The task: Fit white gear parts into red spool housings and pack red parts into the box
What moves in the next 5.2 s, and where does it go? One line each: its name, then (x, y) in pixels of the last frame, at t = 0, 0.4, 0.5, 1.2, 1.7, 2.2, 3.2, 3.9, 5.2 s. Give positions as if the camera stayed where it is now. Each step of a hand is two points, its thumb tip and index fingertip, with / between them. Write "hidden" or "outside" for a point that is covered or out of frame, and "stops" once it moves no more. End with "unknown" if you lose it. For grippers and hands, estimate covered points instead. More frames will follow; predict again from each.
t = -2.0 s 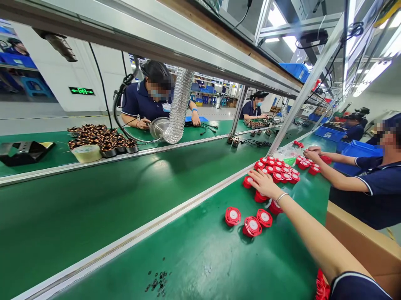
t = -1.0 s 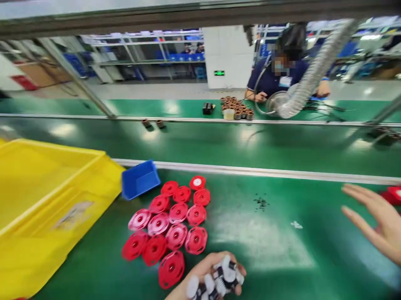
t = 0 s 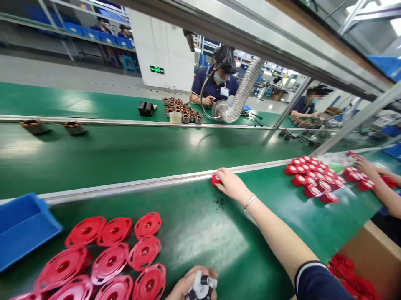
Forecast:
handful of white gear parts: (200, 296) (204, 290) outside outside outside outside outside outside outside
white gear with black shaft: hidden hidden hidden hidden (199, 271) (192, 261) (153, 286) stops
white gear with black shaft: hidden hidden hidden hidden hidden hidden hidden outside (182, 274)
right hand: (216, 184)/(213, 177) (268, 180)/(270, 172) (256, 190)/(255, 181) (205, 290)/(190, 285) (192, 279)/(187, 280) (182, 280)/(183, 267) outside/(124, 297) outside (171, 283)/(165, 285)

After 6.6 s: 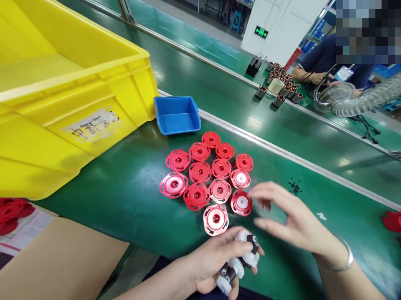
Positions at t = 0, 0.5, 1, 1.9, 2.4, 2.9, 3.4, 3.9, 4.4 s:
handful of white gear parts: (238, 261) (238, 260) (238, 261) (245, 250) (242, 251) (239, 257) (236, 262) (232, 255) (233, 268)
white gear with black shaft: hidden (255, 240) (268, 204) (251, 159) (245, 161) stops
white gear with black shaft: hidden hidden hidden hidden hidden hidden (249, 245) (252, 228) (224, 218)
left hand: (253, 245)/(255, 247) (254, 247)/(257, 242) (252, 244)/(257, 250) (246, 241)/(254, 249) (247, 237)/(253, 248) (244, 225)/(252, 236) (242, 225)/(250, 237) (232, 218)/(251, 228) (239, 221)/(257, 251)
right hand: (255, 223)/(246, 198) (260, 258)/(250, 244) (269, 202)/(260, 201) (248, 163)/(247, 156) (256, 166)/(256, 146) (242, 268)/(244, 221) (245, 261)/(242, 241) (248, 235)/(244, 228) (220, 225)/(209, 220)

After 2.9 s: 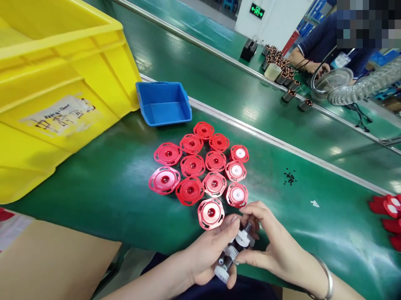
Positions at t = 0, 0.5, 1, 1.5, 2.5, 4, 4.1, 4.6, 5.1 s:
handful of white gear parts: (234, 249) (231, 255) (227, 248) (228, 260) (228, 258) (225, 261) (224, 261) (224, 262) (227, 257)
white gear with black shaft: hidden (244, 237) (247, 220) (218, 213) (208, 213) stops
left hand: (239, 218)/(248, 227) (237, 219)/(246, 229) (227, 212)/(247, 220) (234, 214)/(253, 242) (230, 220)/(251, 239) (227, 219)/(253, 251) (229, 219)/(251, 248) (235, 246)/(248, 235) (234, 234)/(250, 234)
right hand: (237, 260)/(239, 214) (240, 253)/(237, 234) (244, 227)/(240, 222) (214, 220)/(202, 216) (240, 255)/(229, 227) (213, 189)/(203, 180) (217, 193)/(208, 175) (242, 275)/(225, 240) (244, 258)/(230, 235)

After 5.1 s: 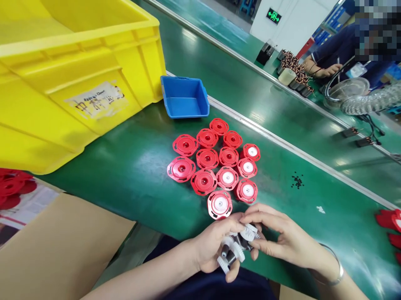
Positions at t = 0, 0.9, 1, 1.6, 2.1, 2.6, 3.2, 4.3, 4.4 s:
handful of white gear parts: (236, 247) (236, 243) (236, 244) (240, 247) (241, 246) (246, 239) stops
white gear with black shaft: (250, 232) (252, 227) (255, 226) (268, 211) (265, 183) (234, 152) stops
left hand: (244, 225)/(259, 228) (245, 219)/(257, 220) (246, 222)/(256, 221) (252, 228)/(259, 229) (253, 232)/(257, 231) (250, 239)/(257, 235) (252, 241)/(259, 237) stops
right hand: (254, 248)/(241, 226) (256, 236)/(249, 222) (259, 235)/(253, 221) (270, 219)/(266, 206) (263, 187)/(262, 178) (233, 156)/(227, 150) (230, 155)/(227, 147) stops

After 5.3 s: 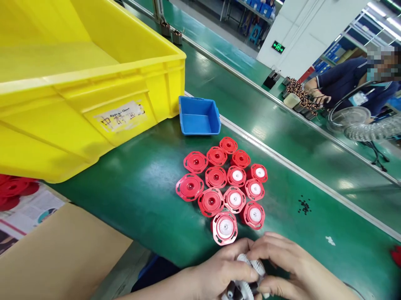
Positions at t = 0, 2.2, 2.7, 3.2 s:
handful of white gear parts: (244, 279) hidden hidden (243, 271)
right hand: (257, 296)/(248, 266) (243, 158)/(239, 150) (262, 216)/(252, 197) (258, 293)/(252, 275)

